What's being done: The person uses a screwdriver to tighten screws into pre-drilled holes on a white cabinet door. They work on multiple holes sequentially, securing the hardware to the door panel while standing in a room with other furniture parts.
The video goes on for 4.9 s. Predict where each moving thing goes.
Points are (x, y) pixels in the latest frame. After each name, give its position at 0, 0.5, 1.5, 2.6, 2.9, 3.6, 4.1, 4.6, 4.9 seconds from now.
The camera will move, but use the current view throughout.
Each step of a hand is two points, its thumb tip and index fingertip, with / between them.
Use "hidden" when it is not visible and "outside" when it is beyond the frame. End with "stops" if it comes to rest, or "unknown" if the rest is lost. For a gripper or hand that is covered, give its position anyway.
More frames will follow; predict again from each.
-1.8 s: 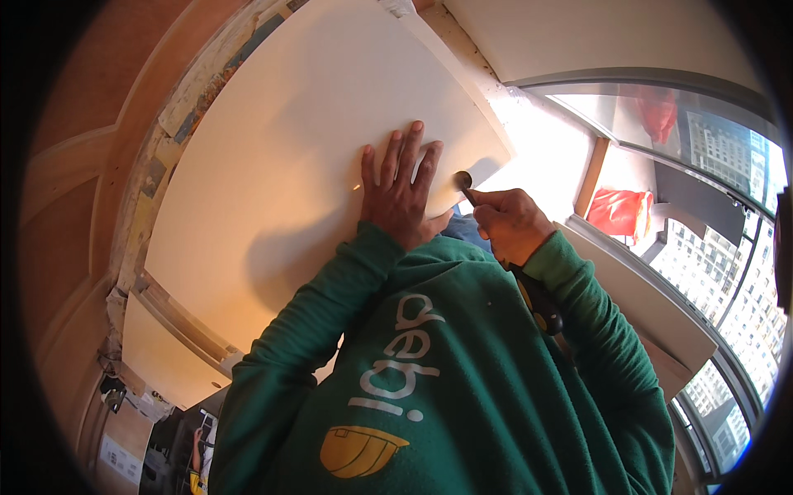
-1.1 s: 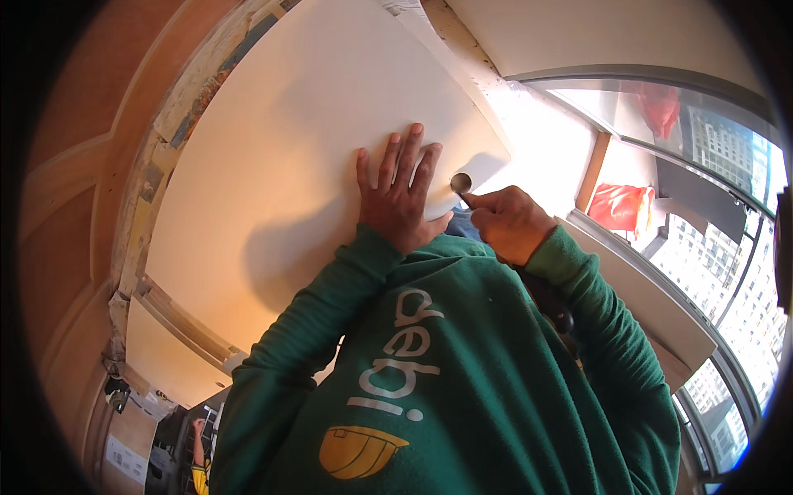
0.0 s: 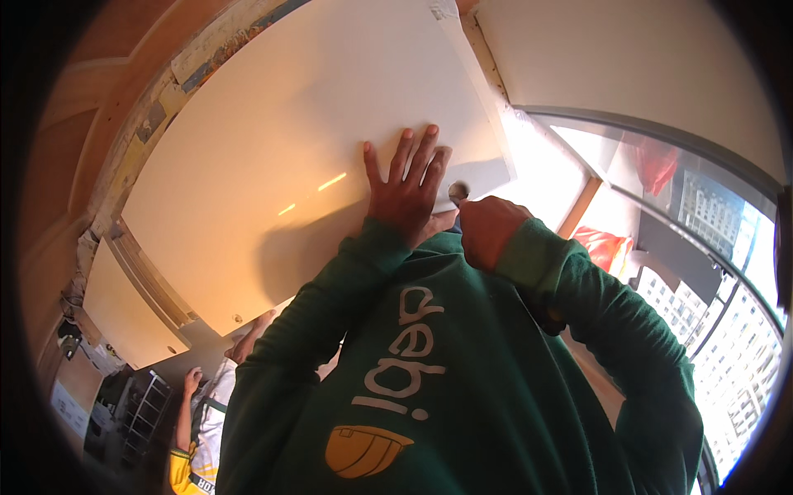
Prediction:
chisel with black and yellow handle: (511, 270) (521, 260) (519, 265) (532, 264) (527, 266) (513, 270) (506, 264) (510, 274) (550, 270)
right hand: (476, 231)/(470, 213) (479, 226)/(478, 223) (481, 232)/(483, 226) (494, 225)/(491, 209) (484, 226)/(480, 213) (476, 227)/(473, 226) (468, 236)/(470, 231) (474, 233)/(472, 226) (511, 232)/(498, 197)

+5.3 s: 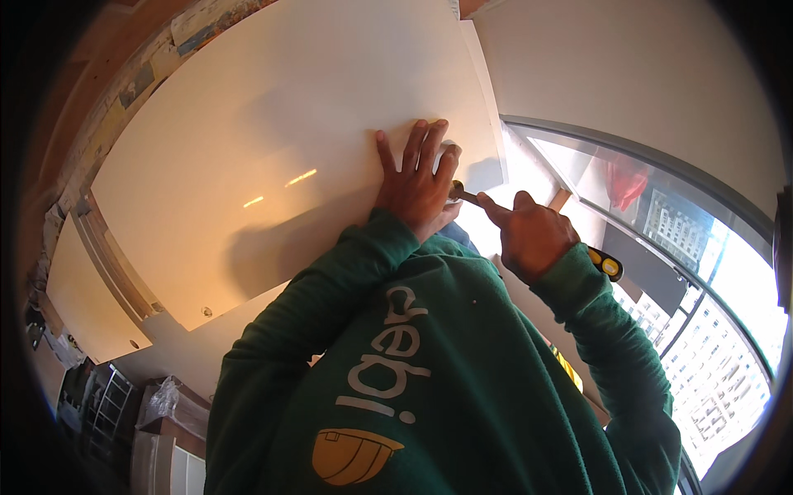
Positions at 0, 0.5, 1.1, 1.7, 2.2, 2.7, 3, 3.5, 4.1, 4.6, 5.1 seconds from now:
chisel with black and yellow handle: (543, 231) (539, 239) (533, 236) (531, 239) (532, 235) (552, 232) (538, 228) (545, 199) (544, 185) (548, 178) (552, 195)
left hand: (451, 202)/(451, 153) (451, 201)/(452, 153) (454, 199)/(452, 152) (455, 199)/(453, 153) (455, 198)/(452, 152) (454, 194)/(454, 149) (450, 193)/(452, 148) (453, 187)/(450, 147) (445, 179)/(445, 144) (452, 172)/(450, 139) (456, 174)/(454, 139)
right hand: (509, 232)/(485, 193) (490, 219)/(484, 198) (487, 221)/(490, 204) (487, 222)/(483, 197) (487, 221)/(489, 201) (512, 221)/(495, 189) (486, 213)/(486, 197) (494, 199)/(490, 184) (500, 193)/(478, 173) (494, 188)/(484, 172) (503, 194)/(494, 177)

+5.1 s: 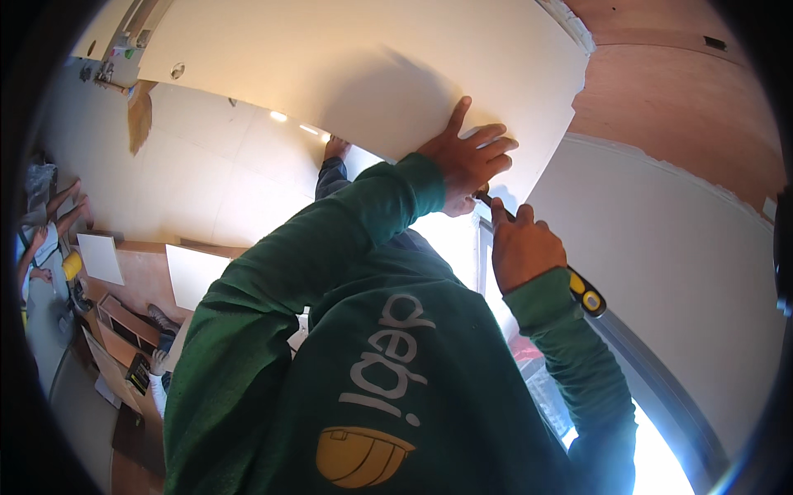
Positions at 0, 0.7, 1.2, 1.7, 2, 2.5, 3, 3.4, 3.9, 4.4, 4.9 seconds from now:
chisel with black and yellow handle: (545, 254) (552, 244) (547, 243) (527, 272) (518, 284) (515, 300) (500, 312) (487, 295) (473, 285) stops
left hand: (471, 190)/(499, 162) (469, 194)/(497, 165) (468, 190)/(493, 162) (456, 180)/(467, 175) (449, 171)/(454, 171) (563, 192)/(560, 184) (443, 186)/(487, 154) (453, 196)/(493, 158) (453, 194)/(491, 159) stops
right hand: (506, 226)/(510, 209) (512, 221)/(508, 201) (513, 220)/(513, 202) (524, 272)/(530, 248) (515, 283)/(525, 261) (513, 299)/(524, 281) (507, 285)/(511, 261) (482, 251)/(483, 224) (471, 232)/(470, 207) (474, 234)/(471, 212) (471, 232)/(465, 213)

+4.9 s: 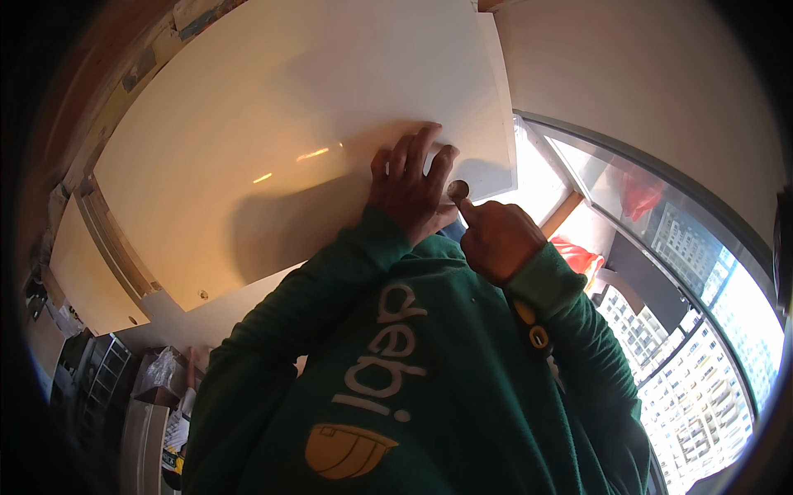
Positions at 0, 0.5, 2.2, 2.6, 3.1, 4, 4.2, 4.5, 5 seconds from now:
chisel with black and yellow handle: (504, 277) (503, 283) (480, 289) (486, 291) (463, 288) (444, 291) (456, 289) (437, 291) (443, 286)
left hand: (445, 201)/(452, 155) (448, 199)/(453, 154) (440, 204)/(449, 153) (438, 206)/(449, 152) (428, 210)/(451, 152) (428, 209)/(451, 153) (424, 207)/(449, 152) (425, 207)/(452, 153) (423, 200)/(454, 151)
right hand: (479, 230)/(469, 206) (477, 238)/(470, 209) (460, 240)/(459, 229) (466, 230)/(463, 220) (470, 218)/(452, 208) (447, 227)/(434, 217) (449, 229)/(434, 218) (448, 229)/(435, 214) (443, 225)/(438, 219)

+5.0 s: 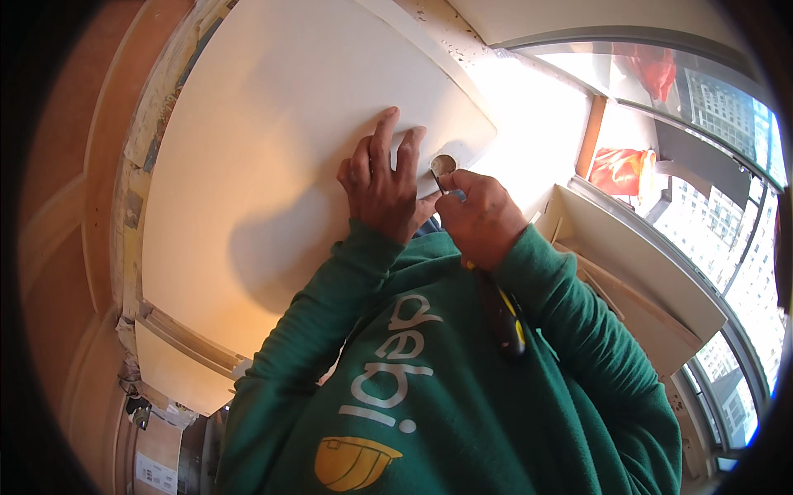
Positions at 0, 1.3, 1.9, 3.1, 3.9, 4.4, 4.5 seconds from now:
chisel with black and yellow handle: (476, 265) (506, 269) (604, 201) (628, 110) (619, 92) (530, 35) (502, 37)
left hand: (425, 188)/(418, 133) (433, 191)/(414, 136) (437, 188)/(442, 174) (426, 192)/(427, 168) (503, 120)/(497, 109) (455, 175)/(436, 169) (457, 169)/(439, 163)
right hand: (449, 206)/(444, 201) (465, 215)/(453, 204) (573, 152)/(552, 135) (610, 85)/(588, 60) (608, 70)/(587, 44) (513, 35)/(460, 24) (500, 41)/(446, 50)

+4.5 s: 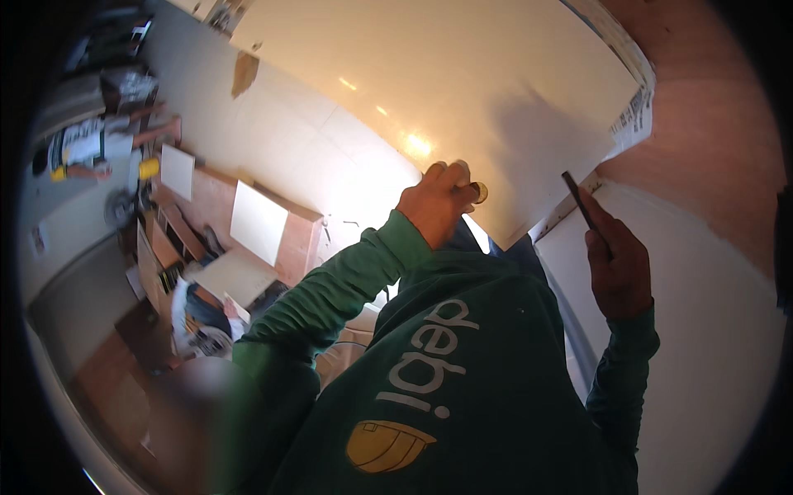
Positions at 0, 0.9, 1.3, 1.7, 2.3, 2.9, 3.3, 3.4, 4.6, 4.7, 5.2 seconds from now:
chisel with black and yellow handle: (600, 235) (568, 123) (519, 95) (468, 86) (457, 89) (465, 90) (441, 103) (441, 102) (426, 103) (434, 95) (426, 110)
left hand: (469, 211)/(475, 193) (514, 187)/(462, 187) (501, 174)/(458, 189) (503, 161)/(444, 179) (504, 167)/(452, 178) stops
right hand: (595, 234)/(586, 195) (539, 143)/(501, 146) (510, 127)/(482, 146) (475, 129)/(458, 149) (470, 143)/(454, 146) (477, 134)/(462, 153) (465, 150)/(451, 157) (464, 149)/(451, 156) (462, 144)/(456, 154) (465, 136)/(459, 147) (456, 154)/(450, 157)

